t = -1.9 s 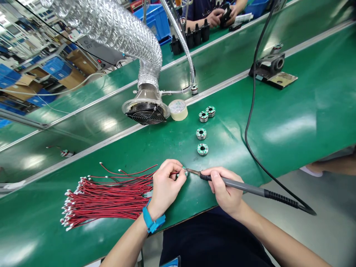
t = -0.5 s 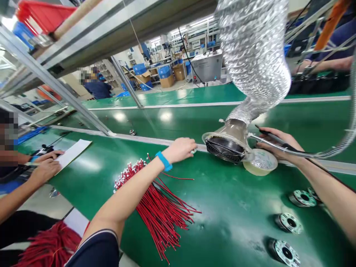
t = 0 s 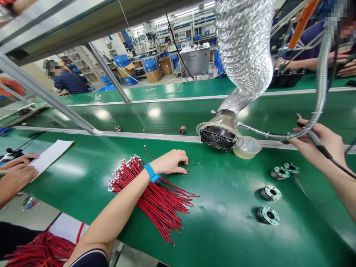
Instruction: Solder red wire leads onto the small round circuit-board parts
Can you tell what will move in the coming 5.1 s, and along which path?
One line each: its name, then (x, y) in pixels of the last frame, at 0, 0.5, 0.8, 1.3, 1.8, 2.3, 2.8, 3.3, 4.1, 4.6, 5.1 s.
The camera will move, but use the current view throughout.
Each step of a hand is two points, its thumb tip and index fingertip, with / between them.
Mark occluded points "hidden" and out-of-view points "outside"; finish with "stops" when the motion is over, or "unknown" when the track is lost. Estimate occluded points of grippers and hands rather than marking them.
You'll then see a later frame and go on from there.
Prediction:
soldering iron: (264, 160) (257, 206) (250, 251) (245, 247) (246, 240) outside outside outside outside (287, 251) (277, 255)
round circuit-board part: (269, 216) (269, 216) (269, 216) (269, 216) (269, 216) (269, 216) (269, 216) (269, 216) (269, 216) (270, 214) (255, 221)
round circuit-board part: hidden hidden (245, 252) (246, 246) (253, 247) (257, 246) (262, 250) (270, 254) (287, 266) outside (225, 214)
red wire lead: (156, 160) (173, 175) (168, 186) (182, 195) (191, 200) (197, 202) (202, 205) (209, 209) (222, 218) (232, 230) (178, 189)
left hand: (189, 168)/(187, 164) (209, 186)/(208, 186) (213, 197)/(211, 199) (224, 213)/(221, 216) (227, 218)/(223, 221) (226, 219)/(222, 223) (226, 219)/(223, 223) (226, 219)/(223, 222) (225, 218)/(222, 224) (224, 217)/(222, 224) (208, 199)/(205, 186)

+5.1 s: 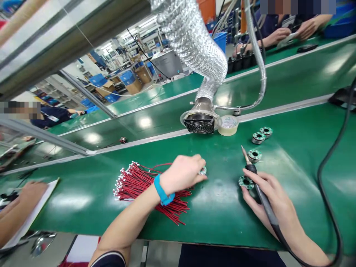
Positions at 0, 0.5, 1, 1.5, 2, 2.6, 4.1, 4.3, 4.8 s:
soldering iron: (264, 200) (261, 198) (253, 199) (255, 200) (248, 198) (254, 202) (327, 245) (326, 243) (334, 248)
round circuit-board part: (246, 182) (244, 183) (237, 184) (240, 185) (234, 186) stops
round circuit-board part: (202, 171) (166, 132) (174, 137) stops
red wire lead: (164, 165) (139, 140) (155, 143) stops
red wire lead: hidden hidden (159, 172) (168, 171) (166, 173) (189, 176) stops
left hand: (204, 177)/(199, 168) (169, 137)/(169, 134) (183, 176)/(178, 180) (188, 173)/(183, 174) (194, 170)/(195, 171) (230, 186)/(228, 192) stops
right hand: (245, 185)/(244, 169) (243, 184)/(243, 168) (236, 189)/(235, 171) (239, 190)/(235, 172) (234, 192)/(229, 173) (237, 194)/(234, 175) (277, 207)/(264, 206) (276, 205)/(262, 205) (278, 208)/(264, 205)

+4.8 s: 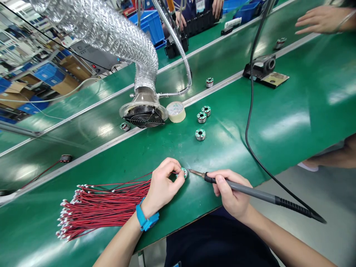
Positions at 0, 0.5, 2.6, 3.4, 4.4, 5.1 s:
soldering iron: (249, 191) (248, 188) (229, 156) (184, 180) (185, 179) (223, 206)
round circuit-board part: (184, 173) (184, 174) (25, 170) stops
round circuit-board part: (125, 127) (125, 127) (158, 181) (148, 185) (142, 191) (151, 185)
round circuit-board part: (210, 82) (210, 82) (210, 149) (203, 156) stops
red wire lead: (139, 178) (138, 179) (52, 181) hidden hidden hidden
red wire lead: hidden hidden hidden (86, 198) (94, 198) (109, 189)
left hand: (184, 171)/(182, 178) (182, 171)/(180, 177) (181, 173)/(173, 162) (162, 171)/(162, 174) (170, 175)/(169, 180) (171, 176)/(170, 180)
right hand: (217, 176)/(208, 178) (218, 171)/(209, 170) (208, 156)/(208, 139) (177, 175)/(164, 163) (176, 180)/(165, 164) (199, 189)/(191, 191)

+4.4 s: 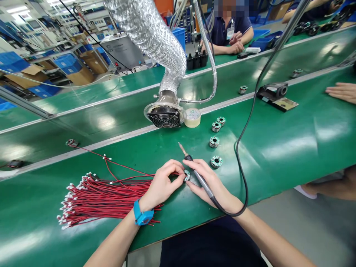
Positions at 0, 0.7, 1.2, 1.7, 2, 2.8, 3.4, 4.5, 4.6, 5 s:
soldering iron: (201, 179) (240, 208) (239, 204) (245, 201) (228, 176) (223, 182) (211, 188) (261, 213) (260, 211) (259, 210)
round circuit-board part: (186, 176) (191, 173) (194, 172) (199, 171) (202, 169) (125, 125) (122, 135) stops
round circuit-board part: (216, 162) (216, 162) (216, 162) (216, 162) (216, 161) (208, 169) (196, 175) stops
red wire lead: (139, 177) (163, 165) (171, 162) (180, 160) (187, 156) (88, 146) (104, 146) stops
red wire lead: hidden hidden hidden hidden hidden hidden (115, 173) (153, 178) stops
left hand: (184, 174)/(183, 178) (185, 175)/(184, 179) (185, 175)/(185, 180) (185, 176)/(184, 179) (185, 176)/(185, 179) (131, 129)/(129, 127) (149, 162)/(148, 166) (195, 176)/(195, 180) stops
right hand: (190, 179)/(183, 162) (216, 190)/(207, 190) (216, 187)/(207, 187) (222, 179)/(216, 171) (217, 166)/(216, 151) (208, 172)/(207, 158) (198, 180)/(193, 164) (233, 192)/(222, 192) (231, 190)/(220, 191) (230, 189)/(219, 190)

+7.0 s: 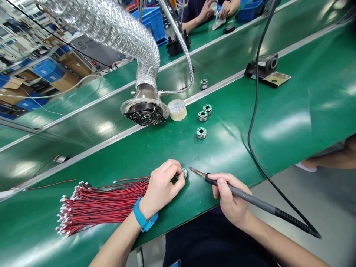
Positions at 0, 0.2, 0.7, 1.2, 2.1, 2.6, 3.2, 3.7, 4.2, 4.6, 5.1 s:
soldering iron: (250, 198) (251, 198) (230, 188) (232, 163) (188, 91) (206, 109) (242, 146) (196, 172) (185, 179) (189, 182) (226, 189)
round circuit-board part: (184, 173) (185, 173) (110, 132) (40, 164) stops
round circuit-board part: hidden hidden hidden (128, 123) (174, 166) (174, 166) (174, 166) (174, 166) (177, 172) (178, 180) (179, 177)
round circuit-board part: (204, 84) (204, 84) (204, 84) (204, 84) hidden hidden (224, 146) stops
red wire lead: (139, 179) (140, 178) (85, 181) (23, 185) stops
red wire lead: (50, 185) (50, 185) (50, 185) (50, 185) (50, 185) (50, 185) outside (40, 194) (60, 213) (81, 207) (112, 192)
left hand: (182, 173)/(182, 177) (183, 173)/(183, 175) (125, 137)/(121, 135) (129, 127)/(126, 119) (158, 174)/(156, 166) (126, 184)/(126, 189) (59, 185)/(56, 193) (108, 171)/(110, 169) (157, 166)/(158, 171) (171, 175)/(171, 180) (178, 175)/(178, 180)
right hand: (218, 179)/(209, 178) (219, 179)/(210, 177) (218, 180)/(209, 174) (218, 153)/(213, 143) (171, 100)/(172, 91) unknown

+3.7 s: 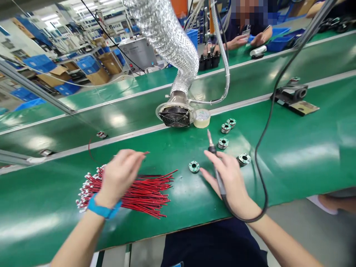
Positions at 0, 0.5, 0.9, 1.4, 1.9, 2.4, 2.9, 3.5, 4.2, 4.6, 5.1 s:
soldering iron: (219, 177) (206, 181) (209, 185) (249, 197) (265, 205) (268, 206) (265, 205) (252, 174) (231, 190) (230, 192) (220, 188)
round circuit-board part: (194, 167) (197, 173) (198, 180) (200, 178) (202, 177) (203, 177) (204, 175) (206, 175) (154, 137) (140, 133) (143, 126)
round circuit-board part: (244, 159) (244, 159) (244, 159) (244, 159) (244, 159) (244, 159) (244, 159) (242, 159) (218, 177) (218, 177) (206, 177)
red wire lead: (125, 158) (145, 173) (154, 175) (162, 174) (164, 172) (167, 172) (168, 171) (170, 171) hidden hidden (121, 131)
left hand: (139, 158)/(141, 157) (180, 164)/(180, 169) (193, 175)/(192, 179) (198, 176)/(198, 181) (199, 175)/(199, 181) (199, 175)/(199, 181) (199, 175)/(199, 181) (198, 176)/(198, 181) (156, 142)/(154, 141) (148, 136)/(147, 133) (169, 158)/(168, 161)
right hand: (205, 168)/(205, 153) (199, 177)/(188, 163) (195, 186)/(192, 168) (221, 178)/(215, 173) (234, 185)/(222, 189) (235, 185)/(224, 186) (234, 184)/(223, 186) (241, 163)/(241, 149) (216, 180)/(213, 165) (216, 179)/(213, 165) (206, 180)/(203, 165)

